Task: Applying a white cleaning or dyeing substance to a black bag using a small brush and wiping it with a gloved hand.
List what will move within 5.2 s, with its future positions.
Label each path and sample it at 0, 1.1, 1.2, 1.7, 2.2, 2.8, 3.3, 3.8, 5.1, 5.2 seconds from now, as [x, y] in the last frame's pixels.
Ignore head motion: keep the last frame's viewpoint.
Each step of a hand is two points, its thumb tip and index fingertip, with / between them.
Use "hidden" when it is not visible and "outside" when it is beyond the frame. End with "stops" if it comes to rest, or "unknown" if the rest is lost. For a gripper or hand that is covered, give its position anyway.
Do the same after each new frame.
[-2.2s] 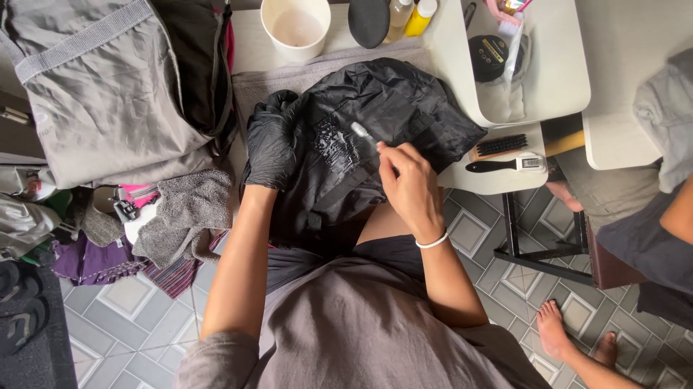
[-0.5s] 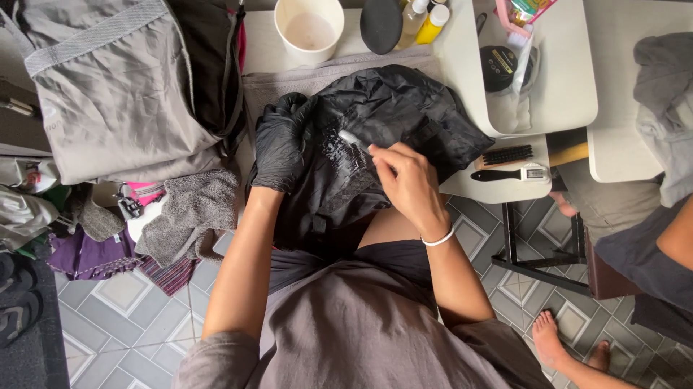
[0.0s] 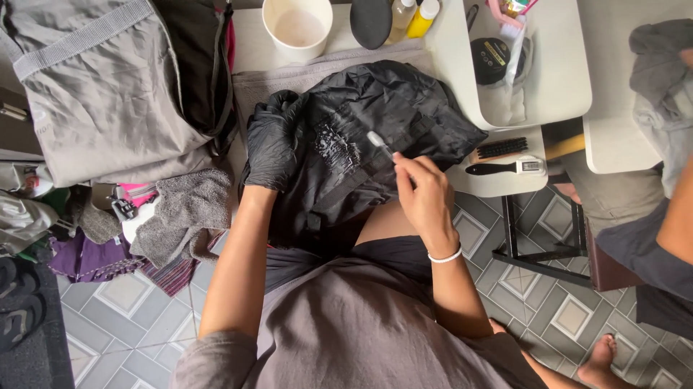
white-bristled toothbrush: [390, 155] [394, 167] [372, 182] [364, 178] [348, 158] [336, 140] [341, 162] [355, 81] [361, 79] [360, 77]
gray terry cloth: [184, 214] [184, 214] [184, 214] [184, 214] [184, 214] [184, 214] [184, 214] [184, 214] [311, 116] [294, 114]
left hand: [306, 115]/[310, 98] [311, 115]/[311, 100] [309, 114]/[310, 98] [303, 121]/[311, 100] [305, 115]/[310, 91] [301, 109]/[300, 87] [299, 112]/[297, 85] [244, 215]/[197, 188] [319, 127]/[297, 111] [305, 130]/[280, 106]
right hand: [402, 168]/[394, 158] [403, 182]/[397, 177] [380, 196]/[374, 197] [370, 191]/[366, 194] [361, 170]/[350, 165] [342, 153]/[341, 154] [352, 171]/[346, 171] [365, 90]/[356, 77] [373, 87]/[360, 75] [372, 87]/[360, 75]

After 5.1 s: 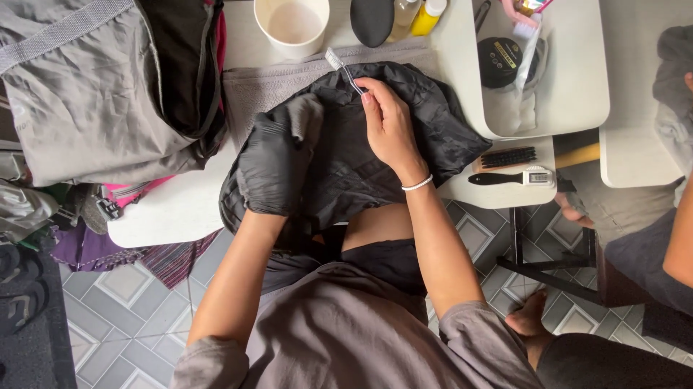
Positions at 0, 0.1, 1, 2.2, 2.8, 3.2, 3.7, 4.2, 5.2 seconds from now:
white-bristled toothbrush: [353, 83] [353, 82] [355, 81] [347, 84] [349, 85] [349, 86] [347, 85] [348, 85] [352, 110]
gray terry cloth: [300, 121] [282, 118] [290, 113] [280, 175] [309, 154] [317, 130] [264, 194] [141, 199] [158, 217]
left hand: [309, 132]/[285, 115] [293, 135]/[267, 110] [297, 142]/[276, 93] [295, 204]/[289, 156] [323, 170]/[328, 136] [325, 166]/[326, 124] [257, 186]/[262, 153] [173, 203]/[159, 232] [331, 137]/[315, 94]
right hand: [366, 93]/[353, 79] [365, 93]/[353, 80] [371, 92]/[357, 80] [362, 98]/[347, 85] [364, 96]/[349, 84] [363, 96]/[350, 83] [363, 98]/[348, 85] [361, 97]/[348, 84] [361, 129]/[353, 115]

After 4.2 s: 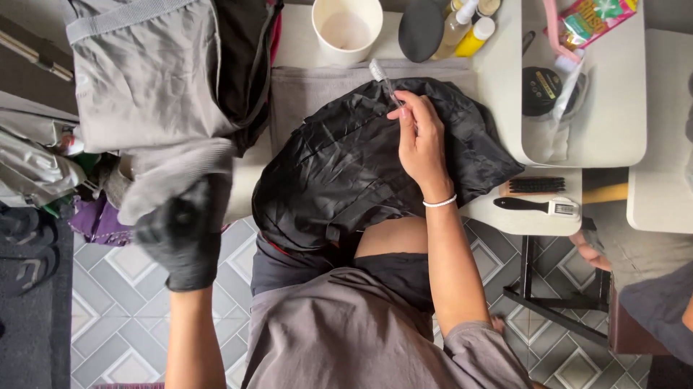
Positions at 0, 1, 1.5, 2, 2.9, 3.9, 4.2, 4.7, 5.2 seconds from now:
black fabric bag: [377, 162] [380, 161] [380, 161] [376, 163] [375, 163] [372, 162] [366, 159] [360, 156] [367, 156]
white-bristled toothbrush: [393, 95] [393, 119] [376, 128] [385, 113] [365, 117] [381, 51] [358, 23] [347, 34] [356, 35]
gray terry cloth: [179, 178] [192, 198] stops
left hand: [209, 186]/[192, 212] [366, 143]/[355, 100] [365, 143]/[351, 96] [359, 141]/[342, 92] [363, 142]/[346, 92] [358, 138]/[333, 94] [352, 131]/[335, 107] [349, 123]/[329, 107] [348, 125]/[333, 109]
right hand: [405, 108]/[393, 94] [400, 138]/[394, 124] [385, 140]/[377, 132] [394, 128]/[389, 115] [372, 132]/[366, 124] [389, 66]/[385, 53] [364, 25]/[358, 33] [360, 30]/[365, 49] [351, 26]/[348, 39]

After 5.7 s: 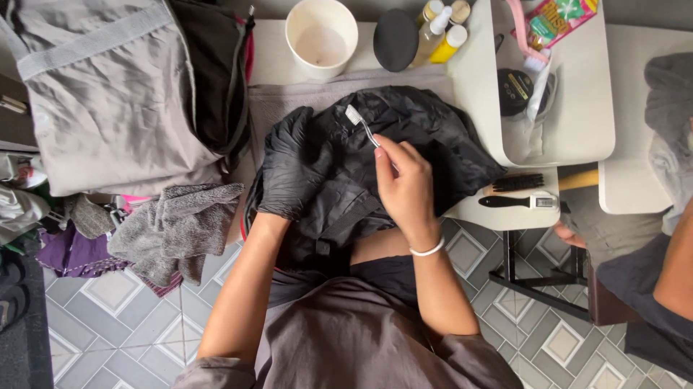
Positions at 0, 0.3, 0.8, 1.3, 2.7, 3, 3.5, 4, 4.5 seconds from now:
white-bristled toothbrush: [371, 137] [350, 143] [340, 138] [340, 138] [381, 126] [364, 129] [375, 114] [377, 143] [382, 151]
left hand: [329, 143]/[312, 110] [313, 141]/[309, 106] [306, 140]/[309, 108] [298, 133]/[302, 106] [304, 139]/[308, 109] [306, 139]/[309, 111] [304, 137]/[309, 113] [304, 137]/[308, 114] [294, 187]/[284, 142]
right hand: [381, 151]/[372, 137] [360, 160]/[351, 146] [354, 154]/[343, 141] [346, 156]/[339, 145] [390, 144]/[382, 129] [376, 145]/[366, 132] [384, 132]/[377, 116] [388, 163]/[381, 145] [393, 169]/[385, 154]

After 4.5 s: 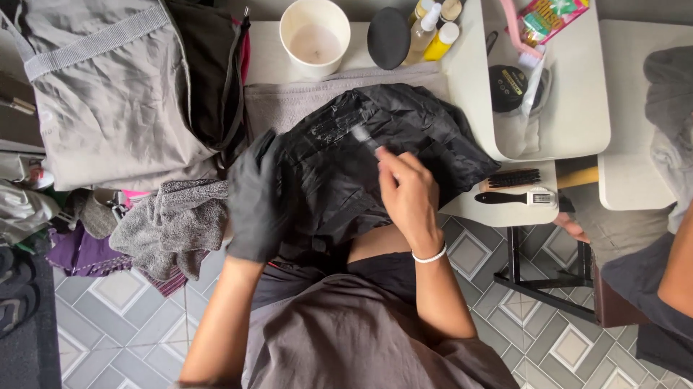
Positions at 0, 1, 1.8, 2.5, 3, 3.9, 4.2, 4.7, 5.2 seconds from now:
black fabric bag: [361, 169] [363, 169] [363, 166] [362, 168] [361, 171] [365, 174] [368, 171] [360, 165] [373, 181]
white-bristled toothbrush: [375, 148] [389, 101] [399, 97] [395, 95] [392, 97] [405, 104] [403, 104] [392, 69] [415, 69]
gray terry cloth: [173, 226] [170, 222] [314, 109] [304, 121] [176, 198] [191, 210] [185, 218] stops
left hand: [289, 184]/[278, 139] [183, 249]/[143, 236] [339, 121]/[311, 105] [324, 120]/[297, 104] [179, 224]/[177, 201] [198, 251]/[200, 213] [282, 201]/[265, 161] [299, 157]/[281, 129] [316, 174]/[311, 168]
right hand: [386, 166]/[378, 151] [392, 116]/[389, 97] [404, 117]/[402, 99] [402, 119]/[400, 100] [399, 121]/[395, 104] [395, 126]/[402, 111] [388, 110]/[404, 120] [388, 98]/[402, 90] [409, 98]/[424, 98]

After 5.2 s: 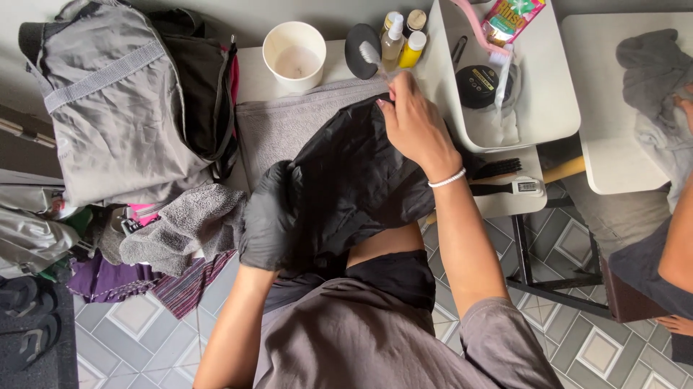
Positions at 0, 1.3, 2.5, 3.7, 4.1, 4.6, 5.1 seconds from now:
black fabric bag: [355, 178] [345, 186] [345, 188] [344, 190] [344, 188] [339, 187] [335, 186]
white-bristled toothbrush: [383, 73] [343, 161] [343, 161] [343, 163] [337, 170] [313, 57] [293, 61]
left hand: [300, 174]/[297, 171] [335, 178]/[322, 135] [338, 190]/[324, 129] stops
right hand: [381, 100]/[395, 99] [351, 172]/[342, 165] [351, 174]/[341, 163] [356, 173]/[339, 161] [352, 178]/[337, 173] [325, 63]/[321, 63] [310, 53]/[316, 59]

